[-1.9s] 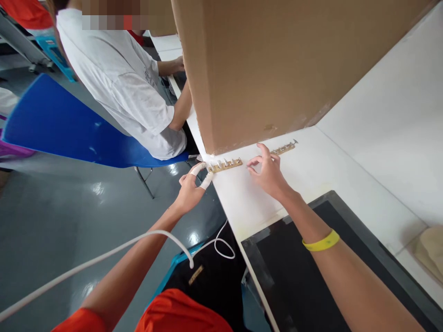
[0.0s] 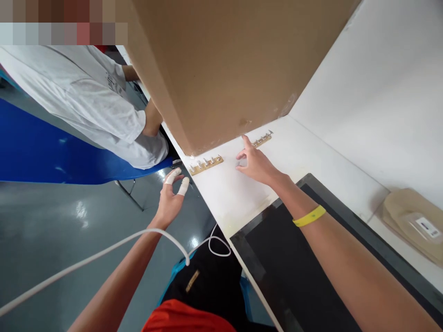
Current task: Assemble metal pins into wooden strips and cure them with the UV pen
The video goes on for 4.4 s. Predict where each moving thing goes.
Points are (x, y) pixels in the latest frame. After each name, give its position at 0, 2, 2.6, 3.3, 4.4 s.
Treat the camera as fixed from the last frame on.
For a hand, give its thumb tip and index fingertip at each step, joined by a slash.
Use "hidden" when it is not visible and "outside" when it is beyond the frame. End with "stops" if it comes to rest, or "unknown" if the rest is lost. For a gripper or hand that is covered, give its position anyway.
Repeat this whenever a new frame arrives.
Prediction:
small clear nail tip: (242, 162) (313, 215) (315, 216) stops
right hand: (237, 166)/(238, 133) (313, 213)/(311, 212) (290, 192)/(293, 161) (219, 187)/(234, 153) (233, 194)/(245, 156)

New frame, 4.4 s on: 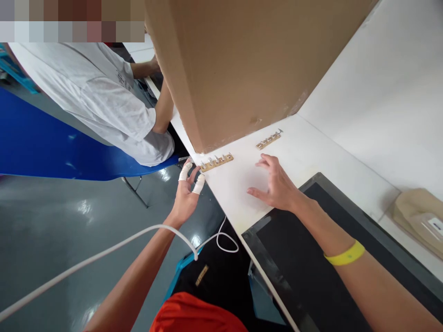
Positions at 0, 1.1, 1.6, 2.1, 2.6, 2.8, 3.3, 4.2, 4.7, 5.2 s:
wooden strip with metal pins and clear nail tips: (217, 163) (217, 163) (267, 175) (381, 274) (367, 276) stops
small clear nail tip: (330, 216) (330, 216) (330, 216) (330, 216) (330, 216) (330, 216) (330, 216) (330, 216) (330, 216) (320, 218)
left hand: (204, 176)/(192, 158) (204, 174)/(190, 161) (250, 178)/(237, 147) (402, 292)/(385, 221) (352, 264)/(359, 235) (322, 222)/(327, 206) (334, 229)/(330, 213) (313, 216)/(314, 213) (310, 218)/(313, 210) (315, 220)/(312, 214)
right hand: (245, 191)/(257, 154) (221, 178)/(235, 146) (297, 232)/(316, 185) outside outside outside outside outside outside outside

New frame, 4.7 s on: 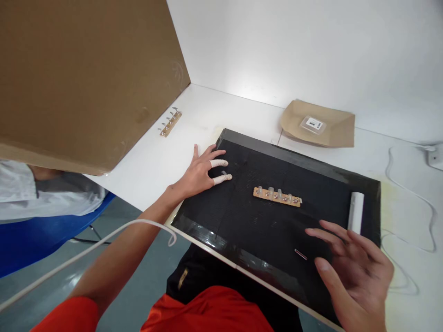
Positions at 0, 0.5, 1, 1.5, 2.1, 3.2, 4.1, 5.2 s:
small clear nail tip: (224, 172) (226, 174) (229, 180) (287, 190) (304, 197) (303, 195) (304, 198) (299, 198)
left hand: (227, 177)/(226, 169) (227, 177)/(228, 173) (228, 183)/(230, 179) (277, 194)/(283, 192) (299, 201)/(297, 200) (297, 197)/(295, 196) (302, 202)/(299, 205) (298, 211)/(302, 196)
right hand: (317, 250)/(341, 226) (320, 261)/(351, 237) (327, 269)/(369, 251) (323, 267)/(364, 250) (303, 265)/(333, 239) (311, 220)/(306, 201) (323, 224)/(325, 204) (319, 227)/(319, 207)

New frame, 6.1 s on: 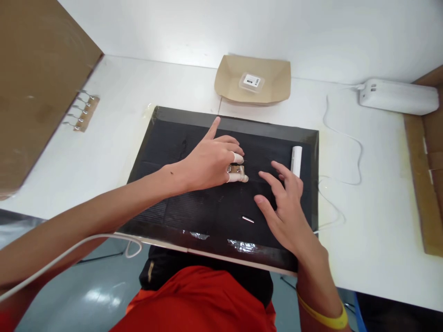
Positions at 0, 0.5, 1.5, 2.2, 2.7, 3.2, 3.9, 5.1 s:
small clear nail tip: (242, 170) (241, 168) (241, 167) (241, 167) (241, 167) (245, 169) (246, 171) (232, 192)
left hand: (242, 173)/(241, 168) (243, 172)/(240, 169) (218, 172)/(221, 131) (199, 180)/(199, 151) (196, 171)/(199, 150) (196, 163)/(200, 121) (200, 117)/(201, 100) (211, 127)/(208, 103)
right hand: (256, 193)/(257, 174) (254, 195)/(255, 174) (254, 185)/(251, 167) (241, 180)/(253, 140) (248, 180)/(261, 144) (247, 170)/(238, 166) (248, 177)/(249, 166) (227, 193)/(236, 187)

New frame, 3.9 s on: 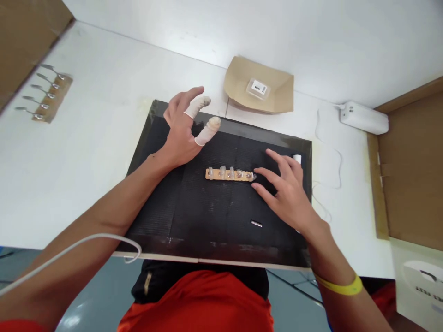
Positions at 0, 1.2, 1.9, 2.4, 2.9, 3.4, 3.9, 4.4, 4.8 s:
small clear nail tip: (254, 176) (241, 197) (247, 214) (247, 214) (247, 215) (254, 177) stops
left hand: (218, 120)/(215, 102) (227, 132)/(221, 105) (226, 131)/(220, 107) (227, 133)/(222, 107) (227, 133)/(222, 108) (223, 134)/(223, 107) (226, 133)/(223, 112) (226, 133)/(226, 110) (225, 135)/(225, 113)
right hand: (256, 182)/(257, 172) (238, 198)/(245, 192) (245, 216)/(246, 221) (248, 218)/(245, 206) (248, 217)/(248, 212) (254, 179)/(252, 170) (252, 181)/(250, 166) (250, 179)/(249, 168) (251, 178)/(249, 170)

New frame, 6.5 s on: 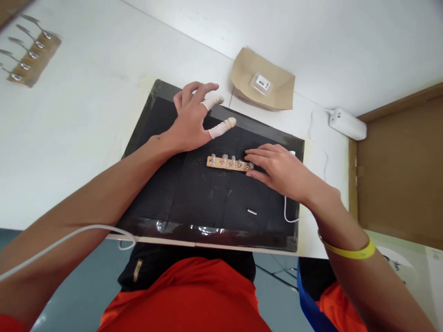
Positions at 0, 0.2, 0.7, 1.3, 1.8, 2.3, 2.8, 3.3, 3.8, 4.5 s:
left hand: (231, 123)/(232, 103) (232, 123)/(230, 103) (234, 126)/(228, 107) (235, 125)/(228, 107) (232, 119)/(228, 107) (211, 106)/(215, 120) (242, 74)/(234, 104) (241, 68)/(235, 97) (236, 69)/(229, 102) (233, 67)/(224, 97)
right hand: (246, 171)/(243, 162) (247, 173)/(243, 159) (251, 172)/(246, 160) (250, 173)/(246, 156) (255, 180)/(271, 132) (253, 183)/(284, 129) (241, 180)/(255, 115) (243, 178)/(257, 108) (231, 182)/(234, 116) (232, 179)/(236, 115)

